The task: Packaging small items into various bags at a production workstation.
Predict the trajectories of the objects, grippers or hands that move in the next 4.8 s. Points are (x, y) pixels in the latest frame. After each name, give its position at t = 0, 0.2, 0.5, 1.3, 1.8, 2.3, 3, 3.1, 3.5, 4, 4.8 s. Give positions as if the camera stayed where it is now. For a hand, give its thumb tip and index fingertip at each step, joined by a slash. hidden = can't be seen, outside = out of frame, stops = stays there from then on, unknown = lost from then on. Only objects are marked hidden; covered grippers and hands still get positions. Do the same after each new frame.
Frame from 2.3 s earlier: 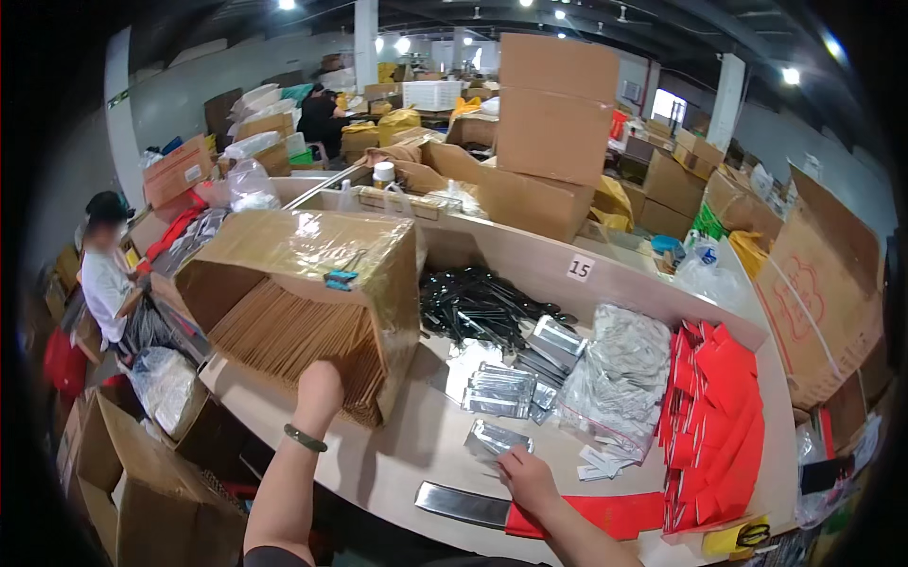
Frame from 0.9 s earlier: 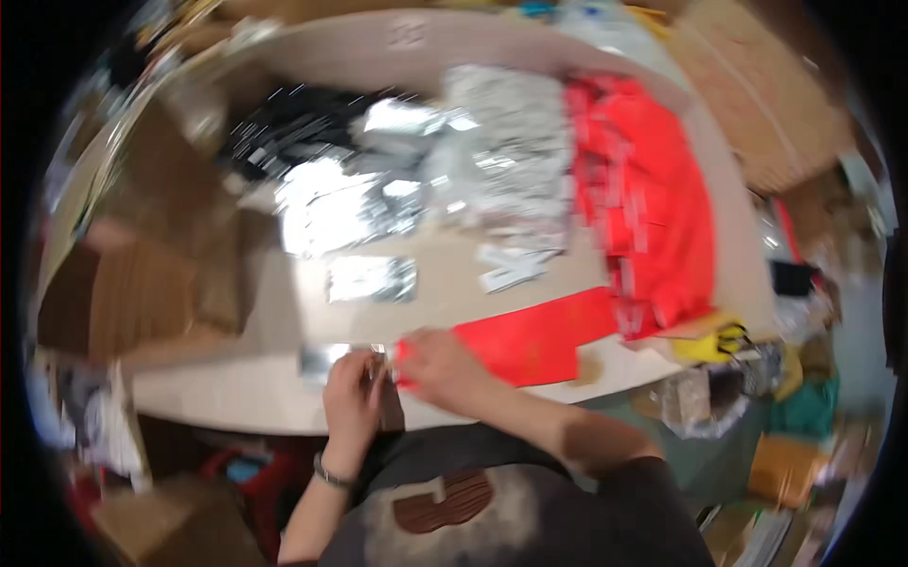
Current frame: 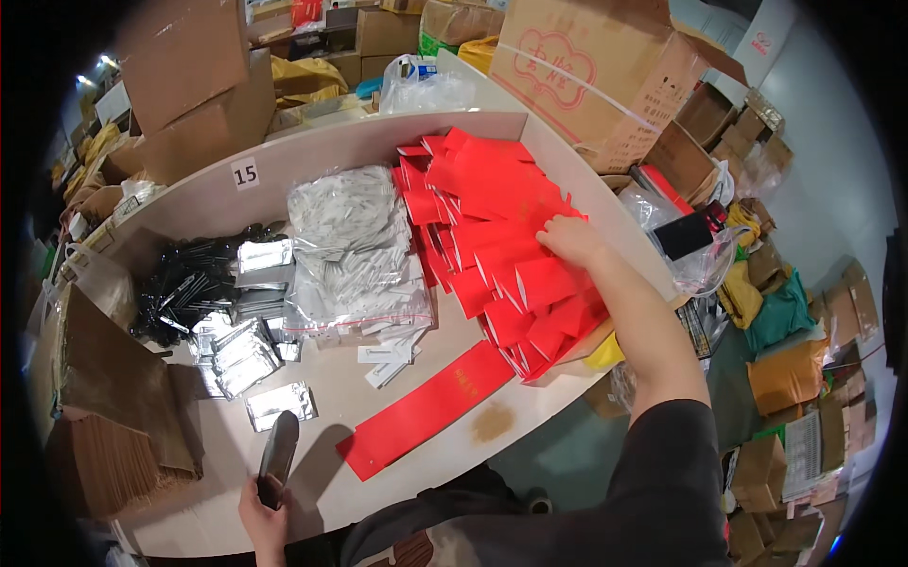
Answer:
metal scoop: (278, 456) (283, 450) (303, 449) (335, 451) (387, 432) (364, 443) (317, 497) (315, 498) (288, 499) stops
red paper sleeve: (428, 408) (428, 408) (428, 408) (436, 403) (432, 404) (410, 412) (411, 415) (407, 415) (418, 416) (415, 414) (407, 418)
red paper sleeve: hidden hidden hidden (535, 278) (535, 278) (535, 278) (535, 278) (535, 278) (547, 272) (598, 193) (544, 244)
left hand: (284, 495)/(267, 484) (290, 490)/(274, 478) (302, 487)/(286, 478) (345, 501)/(333, 471) (396, 500)/(381, 458) (375, 498)/(353, 462) (319, 537)/(278, 498) (324, 531)/(285, 484) (381, 483)/(347, 428) (389, 472)/(359, 423) (392, 472)/(363, 426)
right hand: (552, 246)/(552, 245) (560, 236)/(559, 236) (561, 239)/(555, 236) (386, 469)/(373, 437) (405, 468)/(370, 446) (395, 477)/(355, 454) (342, 464)/(346, 460) (335, 483)/(340, 478) (565, 273)/(594, 253) (607, 210)/(606, 200) (535, 259)/(547, 251)

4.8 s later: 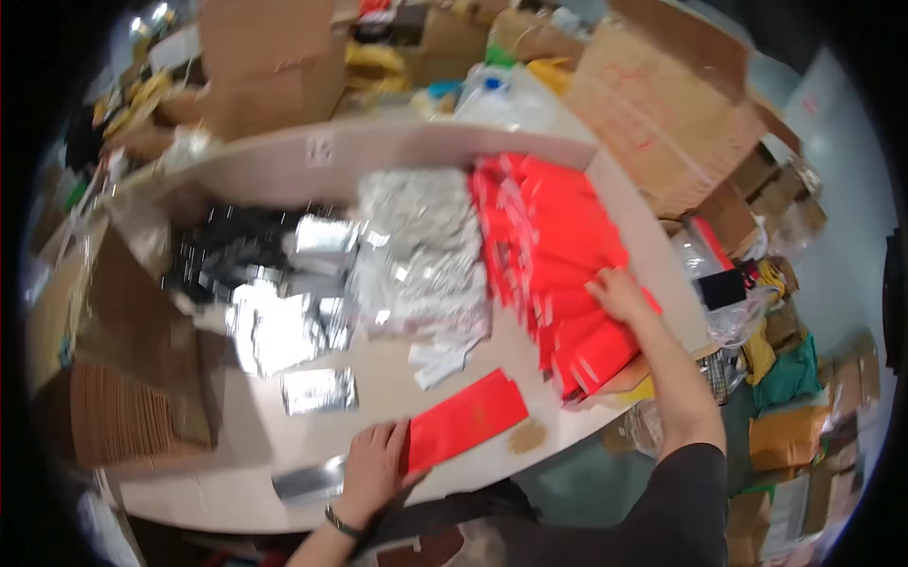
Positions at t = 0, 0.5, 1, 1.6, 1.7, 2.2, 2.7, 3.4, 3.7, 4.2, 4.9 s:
metal scoop: (315, 481) (316, 486) (316, 486) (316, 486) (316, 486) (316, 486) (295, 441) (343, 459) (337, 481) (293, 495) (293, 495)
red paper sleeve: (461, 421) (419, 446) (419, 446) (419, 446) (415, 447) (439, 446) (581, 258) hidden hidden hidden hidden
red paper sleeve: hidden hidden hidden hidden hidden hidden (435, 434) (455, 418) (448, 422) stops
pair of wooden chopsticks: hidden hidden hidden (310, 468) (317, 487) hidden hidden hidden hidden hidden hidden
silver foil packet: (318, 390) (318, 390) (316, 388) (323, 483) (327, 481) hidden hidden hidden hidden hidden hidden
silver foil packet: hidden hidden hidden (322, 383) (322, 383) (322, 383) (322, 383) (322, 383) (322, 383) (317, 385) (321, 481)
small white sachet: hidden (440, 347) (330, 399) (331, 478) hidden hidden hidden hidden hidden hidden hidden
left hand: (424, 470)/(405, 421) (244, 456)/(218, 427) (156, 410)/(155, 403) (269, 504)/(272, 499) (272, 509)/(275, 508) (363, 467)/(359, 448) (326, 494)/(311, 470) (348, 496)/(320, 462) (354, 503)/(335, 451) (159, 417)/(157, 413) (272, 492)/(271, 490)
right hand: (591, 288)/(602, 282) (452, 362)/(455, 353) (343, 398)/(344, 390) (353, 482)/(345, 468) (381, 485)/(375, 467) (386, 482)/(382, 456) (466, 338)/(463, 322) (384, 448)/(403, 446) (379, 458)/(386, 452) (356, 389)/(357, 379) (346, 483)/(339, 471)

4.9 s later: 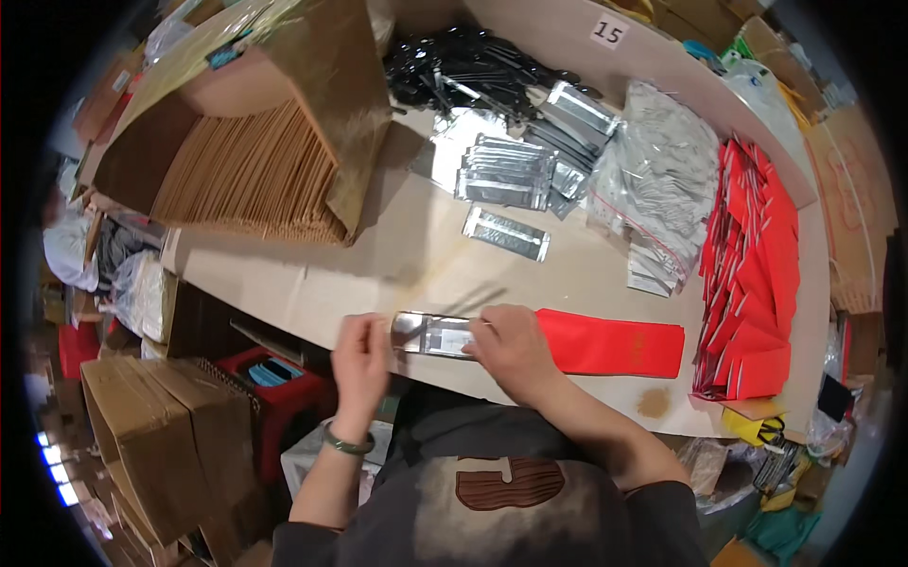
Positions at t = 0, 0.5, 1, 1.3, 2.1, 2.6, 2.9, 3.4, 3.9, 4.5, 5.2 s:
metal scoop: (443, 336) (443, 336) (443, 336) (443, 336) (592, 361) (472, 349) (448, 340) stops
red paper sleeve: hidden hidden hidden hidden (653, 352) (620, 338) (601, 349) (601, 349) (601, 349) (608, 348) (596, 359)
pair of wooden chopsticks: (423, 281) (419, 273) (487, 341) hidden hidden hidden hidden hidden hidden hidden hidden
silver foil packet: (451, 337) (461, 341) (485, 345) hidden hidden hidden hidden hidden hidden hidden hidden
silver foil packet: (506, 234) (506, 234) (506, 234) (506, 234) (506, 234) (506, 234) (506, 234) (499, 245) (462, 259) (458, 347) hidden
small white sachet: hidden hidden (524, 220) (524, 220) (524, 220) (524, 220) (519, 223) (515, 231) (472, 256) (463, 345) hidden
left hand: (382, 324)/(379, 322) (370, 324)/(374, 324) (458, 342)/(458, 334) (515, 362)/(522, 334) (535, 406)/(548, 363) (449, 375)/(456, 319) (399, 258)/(399, 219) (274, 182)/(278, 169) (283, 174)/(284, 173) (262, 265)/(271, 268) (497, 357)/(495, 316)
right hand: (471, 351)/(475, 336) (482, 341)/(489, 331) (519, 378)/(533, 357) (517, 370)/(527, 345) (537, 362)/(551, 332) (510, 346)/(524, 347) (534, 232)/(540, 230) (524, 247)/(539, 247) (481, 281)/(487, 264) (520, 362)/(533, 352) (494, 356)/(505, 323)

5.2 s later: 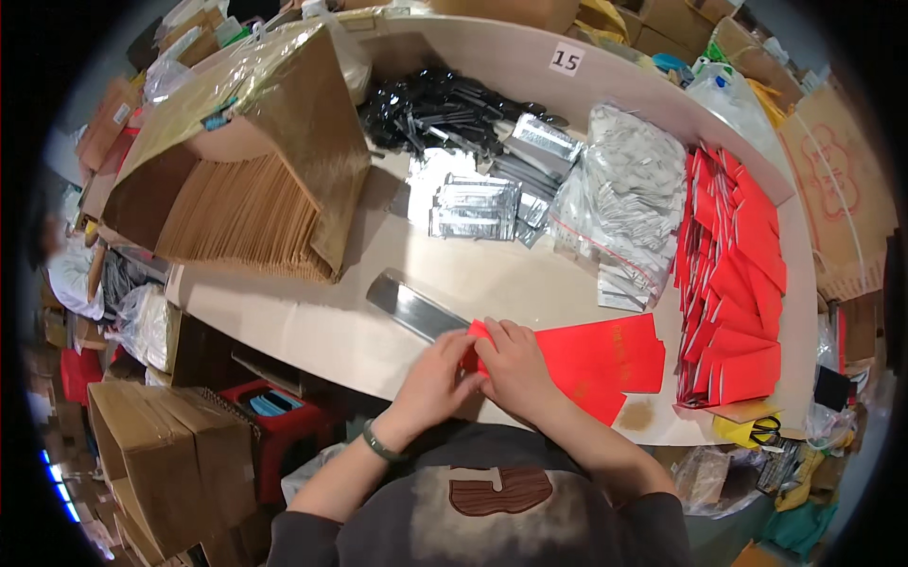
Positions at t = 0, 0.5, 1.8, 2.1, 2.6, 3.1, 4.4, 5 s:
metal scoop: (418, 310) (433, 308) (443, 358) (443, 358) (443, 358) (443, 358) (551, 384) (457, 356)
red paper sleeve: (565, 371) (737, 257) hidden hidden hidden hidden hidden hidden
red paper sleeve: (617, 352) (617, 352) (617, 352) (617, 352) (617, 352) (579, 364) (741, 294) (741, 294)
silver foil packet: hidden hidden hidden (490, 280) (468, 291) (443, 357) hidden hidden
small white sachet: hidden hidden (608, 283) (584, 296) (471, 305) (441, 356) hidden hidden
left hand: (475, 377)/(470, 338) (424, 366)/(413, 344) (472, 249)/(477, 207) (482, 296)/(489, 250) (278, 237)/(277, 236) (291, 323)/(297, 318) (511, 421)/(506, 395) (431, 395)/(426, 340)
right hand: (474, 377)/(481, 345) (598, 318)/(612, 290) (623, 302)/(626, 294) (595, 308)/(600, 298) (494, 314)/(493, 306) (491, 379)/(499, 365) (525, 382)/(535, 348) (503, 364)/(518, 364)

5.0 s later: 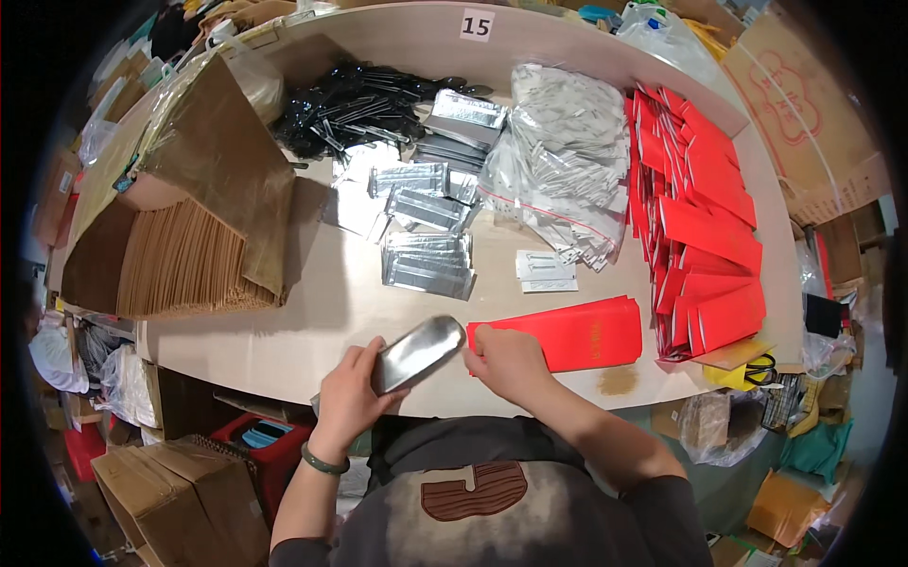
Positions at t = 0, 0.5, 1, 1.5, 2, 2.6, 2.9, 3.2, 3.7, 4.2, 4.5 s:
metal scoop: (417, 354) (423, 358) (397, 354) (397, 354) (397, 354) (416, 352) (415, 309) (540, 382) (435, 350) (396, 362) (396, 362)
red paper sleeve: (560, 336) (566, 334) (543, 350) (543, 350) (535, 340) (548, 357) (718, 237) (718, 237) (718, 237) (718, 237) hidden
red paper sleeve: hidden hidden hidden hidden hidden hidden (548, 350) (571, 334) (572, 335) (539, 352) (539, 352)
silver foil packet: (426, 278) (426, 278) (426, 278) (435, 271) (397, 349) hidden hidden hidden hidden hidden hidden
small white sachet: hidden hidden (544, 263) (472, 302) (392, 343) hidden hidden hidden hidden hidden hidden
small white sachet: hidden hidden hidden hidden hidden hidden hidden hidden hidden (539, 250) (516, 257)
left hand: (401, 398)/(384, 343) (402, 394)/(389, 337) (241, 275)/(230, 256) (228, 277)/(226, 277) (311, 364)/(315, 358) (417, 374)/(407, 330) (407, 370)/(387, 355) (491, 421)/(483, 395) (410, 390)/(390, 344) (260, 277)/(245, 256) (225, 261)/(225, 261)
right hand: (468, 353)/(484, 349) (469, 347)/(480, 345) (559, 273)/(561, 258) (449, 296)/(447, 292) (458, 372)/(462, 350) (453, 373)/(444, 353) (583, 267)/(596, 245) (498, 377)/(497, 337) (473, 346)/(490, 352) (550, 260)/(552, 247) (492, 267)/(492, 258)

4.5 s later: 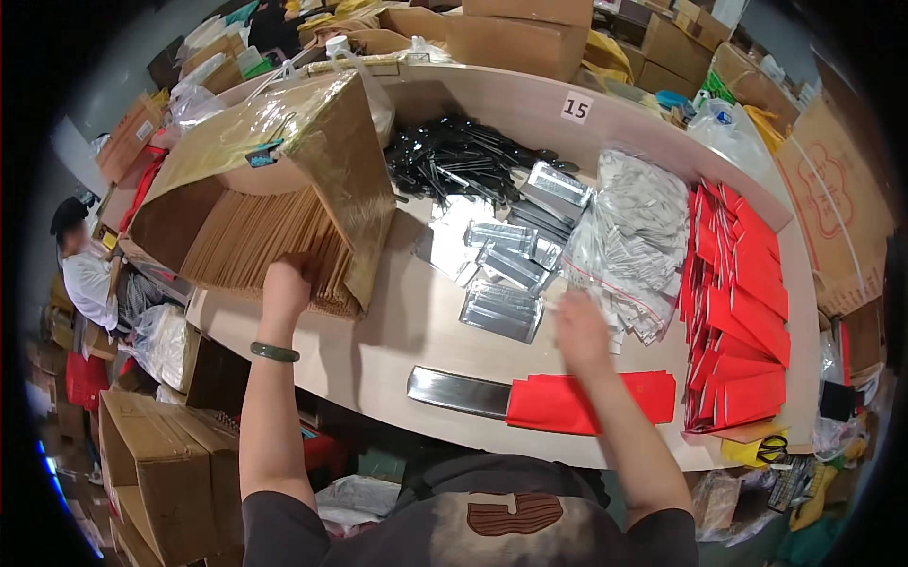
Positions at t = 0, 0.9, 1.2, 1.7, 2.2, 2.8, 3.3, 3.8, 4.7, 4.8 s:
metal scoop: (458, 393) (458, 393) (458, 393) (458, 393) (486, 391) (540, 387) (482, 399) (456, 399) stops
red paper sleeve: (582, 403) (582, 403) (582, 403) (583, 405) (610, 398) hidden hidden hidden hidden hidden
red paper sleeve: hidden hidden hidden hidden hidden (628, 391) (616, 387) (589, 399) stops
pair of wooden chopsticks: hidden (364, 324) (389, 325) (469, 400) hidden hidden hidden hidden hidden hidden
pair of wooden chopsticks: hidden hidden hidden hidden hidden hidden hidden hidden (284, 316) (321, 323)
silver foil packet: (499, 318) (484, 312) (474, 321) (472, 395) hidden hidden hidden hidden hidden hidden
silver foil packet: hidden hidden hidden (494, 307) (494, 307) (494, 307) (494, 307) (494, 307) (479, 305) (473, 316)
small white sachet: (573, 322) (492, 332) (479, 324) hidden hidden hidden hidden hidden hidden hidden
left hand: (310, 265)/(309, 264) (367, 383)/(365, 374) (377, 382)/(378, 375) (441, 396)/(437, 390) (469, 405)/(472, 366) (499, 433)/(497, 407) (466, 425)/(479, 376) (297, 276)/(295, 268) (312, 377)/(311, 369) (328, 392)/(329, 383)
right hand: (552, 328)/(554, 320) (506, 329)/(506, 326) (492, 352)/(494, 342) (507, 429)/(518, 406) (521, 418)/(517, 399) (533, 409)/(551, 396) (519, 373)/(529, 373) (588, 341)/(591, 335) (502, 328)/(503, 320) (495, 345)/(496, 334)

